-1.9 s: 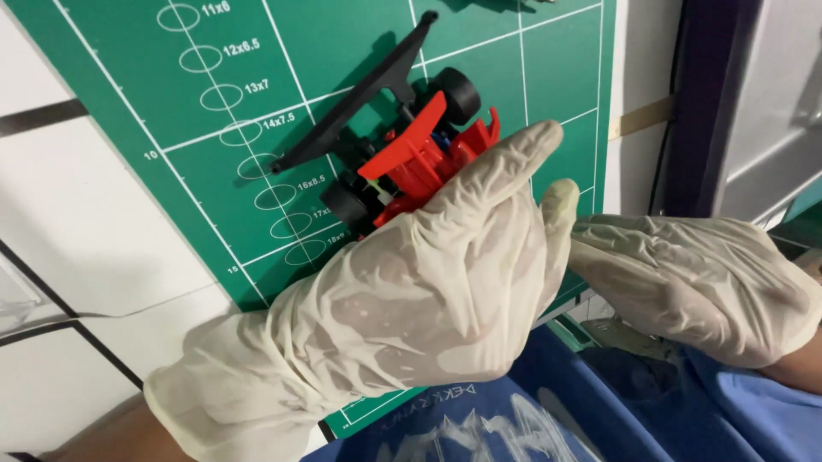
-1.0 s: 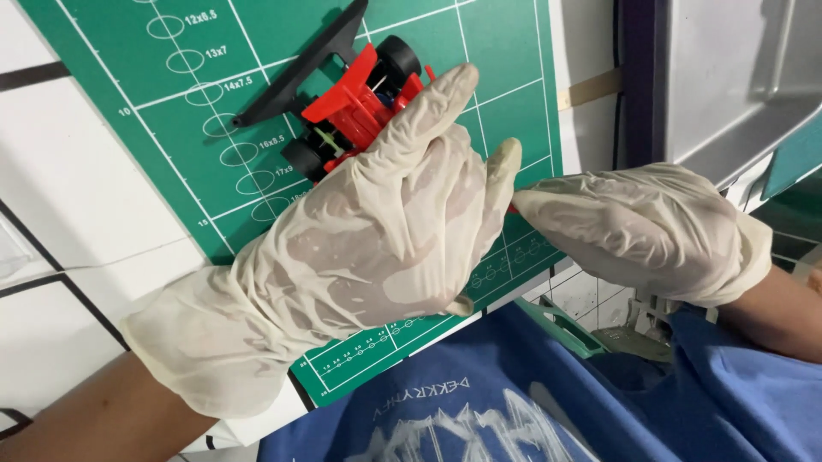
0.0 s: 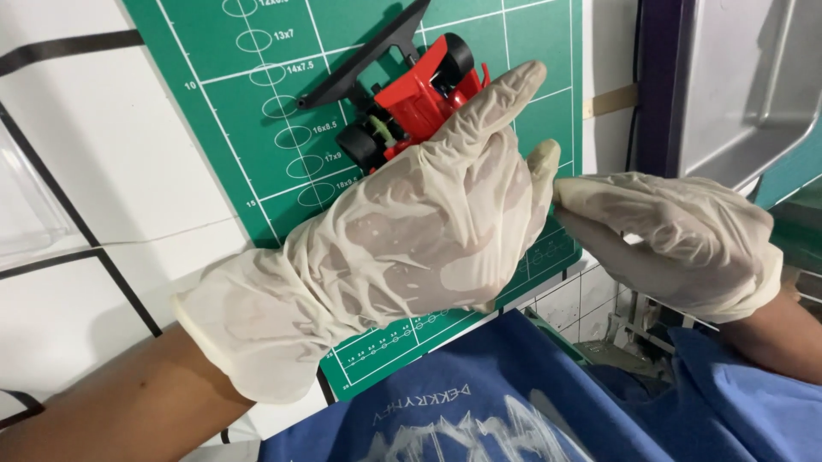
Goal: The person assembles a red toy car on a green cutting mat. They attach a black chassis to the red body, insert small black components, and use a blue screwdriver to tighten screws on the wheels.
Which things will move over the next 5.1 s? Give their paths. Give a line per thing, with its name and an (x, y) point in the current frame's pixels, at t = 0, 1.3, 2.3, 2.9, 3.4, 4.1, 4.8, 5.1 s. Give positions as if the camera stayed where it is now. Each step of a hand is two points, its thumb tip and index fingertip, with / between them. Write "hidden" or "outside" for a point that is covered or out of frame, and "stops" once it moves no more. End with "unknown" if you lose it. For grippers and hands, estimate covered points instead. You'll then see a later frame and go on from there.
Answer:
red toy car: (421, 113) (490, 168) (486, 158) (537, 203) (562, 224) (563, 203) (522, 221) (522, 223)
blue screwdriver: hidden outside (585, 253) (682, 165) (744, 158) (709, 114) (634, 134) (635, 129)
left hand: (481, 135)/(544, 134) (533, 336)/(617, 155) (549, 219)/(433, 76) (574, 138)/(518, 137) (592, 137)/(514, 178) (622, 188)/(489, 204) (592, 172)/(467, 226) (594, 176)/(477, 215)
right hand: (568, 216)/(553, 192) outside (553, 296)/(553, 276) (634, 175)/(614, 165) (738, 139)/(686, 164) (646, 166)/(639, 96) (606, 156)/(561, 137) (614, 146)/(559, 135)

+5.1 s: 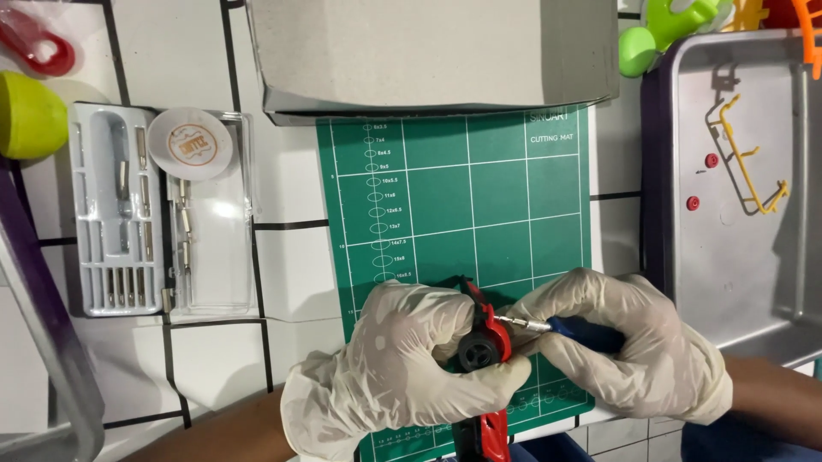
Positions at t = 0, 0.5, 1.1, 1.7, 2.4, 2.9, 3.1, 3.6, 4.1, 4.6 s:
red toy car: (485, 370) (491, 370) (494, 365) (503, 368) (501, 369) (509, 373) (513, 364) (514, 361) (513, 362) (531, 375)
blue screwdriver: (565, 330) (560, 327) (560, 324) (567, 322) (566, 323) (594, 313) (598, 343) (594, 322) (587, 322) (601, 328)
left hand: (531, 353)/(461, 359) (529, 349)/(481, 353) (517, 354)/(469, 348) (520, 348)/(473, 348) (520, 347)/(473, 347) (528, 352)/(484, 347) (539, 353)/(470, 338) (537, 357)/(487, 306) (538, 355)/(492, 311) (503, 326)/(503, 300)
right hand: (548, 338)/(526, 320) (549, 336)/(529, 318) (550, 332)/(530, 314) (556, 332)/(528, 316) (556, 331)/(536, 324) (571, 327)/(552, 298) (581, 351)/(556, 313) (585, 329)/(554, 311) (577, 331)/(551, 312) (584, 342)/(566, 295)

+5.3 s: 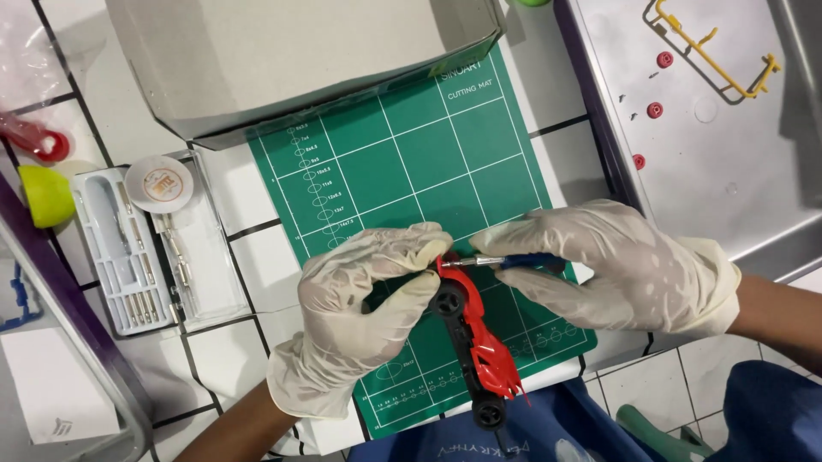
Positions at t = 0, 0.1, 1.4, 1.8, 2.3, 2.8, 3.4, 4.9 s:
red toy car: (473, 336) (472, 348) (432, 350) (426, 349) (422, 350) stops
blue screwdriver: (511, 261) (505, 272) (496, 290) (484, 290) (486, 271) (488, 277) (484, 271) (470, 291)
left hand: (440, 275)/(436, 246) (445, 282)/(441, 249) (446, 299)/(449, 288) (448, 288)/(437, 295) (425, 271)/(437, 292) (438, 276)/(433, 285) (423, 279)/(423, 297) (410, 276)/(427, 295)
right hand: (507, 284)/(495, 248) (504, 283)/(500, 247) (498, 301)/(483, 247) (476, 296)/(472, 260) (504, 272)/(471, 267) (485, 285)/(467, 248) (480, 292)/(467, 243) (482, 303)/(475, 271)

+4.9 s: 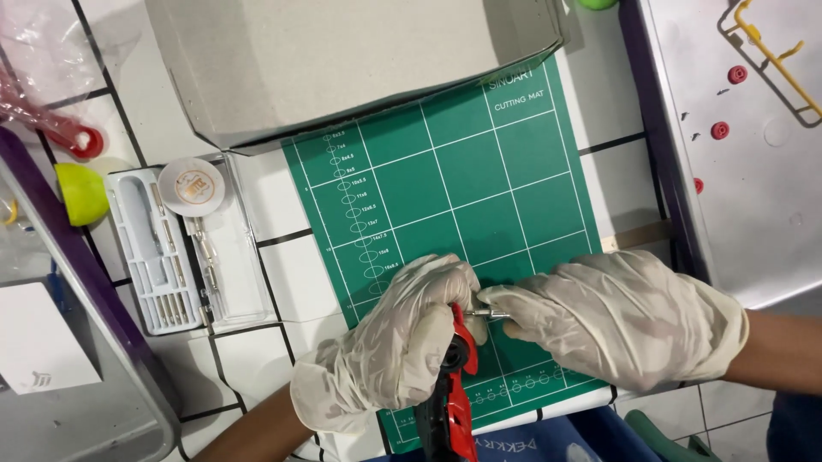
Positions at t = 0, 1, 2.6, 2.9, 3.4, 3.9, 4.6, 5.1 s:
red toy car: (452, 388) (459, 386) (443, 410) (438, 413) (449, 399) (431, 363) (394, 327) (414, 352)
blue screwdriver: (501, 313) (497, 311) (536, 324) (528, 327) (535, 314) (537, 238) (582, 250) (582, 250)
small red roller wheel: (697, 185) (697, 185) (697, 185) (697, 185) (697, 185) (697, 185) (687, 196) (615, 237)
left hand: (448, 307)/(461, 320) (451, 307)/(470, 328) (468, 363)/(450, 343) (459, 362)/(431, 358) (475, 342)/(447, 344) (443, 294)/(435, 294) (401, 268)/(402, 181) (456, 312)/(450, 228)
right hand: (514, 327)/(508, 292) (534, 328)/(507, 300) (507, 331)/(506, 318) (508, 339)/(495, 310) (513, 324)/(500, 319) (565, 251)/(558, 220) (718, 199)/(692, 187) (761, 262)/(752, 274)

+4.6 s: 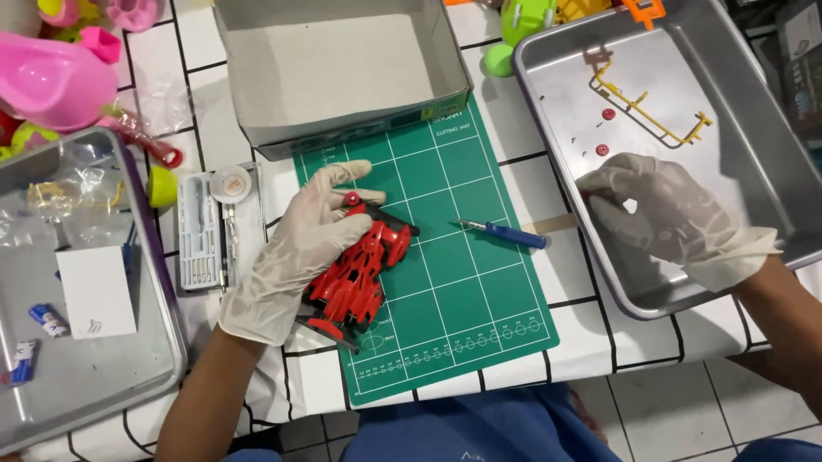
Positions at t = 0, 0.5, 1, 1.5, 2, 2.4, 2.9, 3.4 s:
red toy car: (356, 273) (362, 272) (375, 277) (377, 268) (380, 269) (385, 275) (380, 287) (377, 277)
small red roller wheel: (584, 194) (525, 217) (458, 243) (451, 249) (452, 249) (448, 242) (443, 246) (437, 233)
left hand: (360, 222)/(367, 171) (386, 233)/(391, 191) (392, 239)/(399, 204) (396, 238)/(400, 206) (397, 241)/(404, 209) (399, 237)/(404, 204) (395, 242)/(393, 205) (388, 232)/(390, 192)
right hand: (598, 190)/(583, 185) (614, 218)/(615, 231) (451, 250)/(458, 221) (445, 257)/(458, 221) (446, 259)/(457, 225) (596, 191)/(607, 148) (606, 124)/(583, 96) (482, 268)/(459, 260)

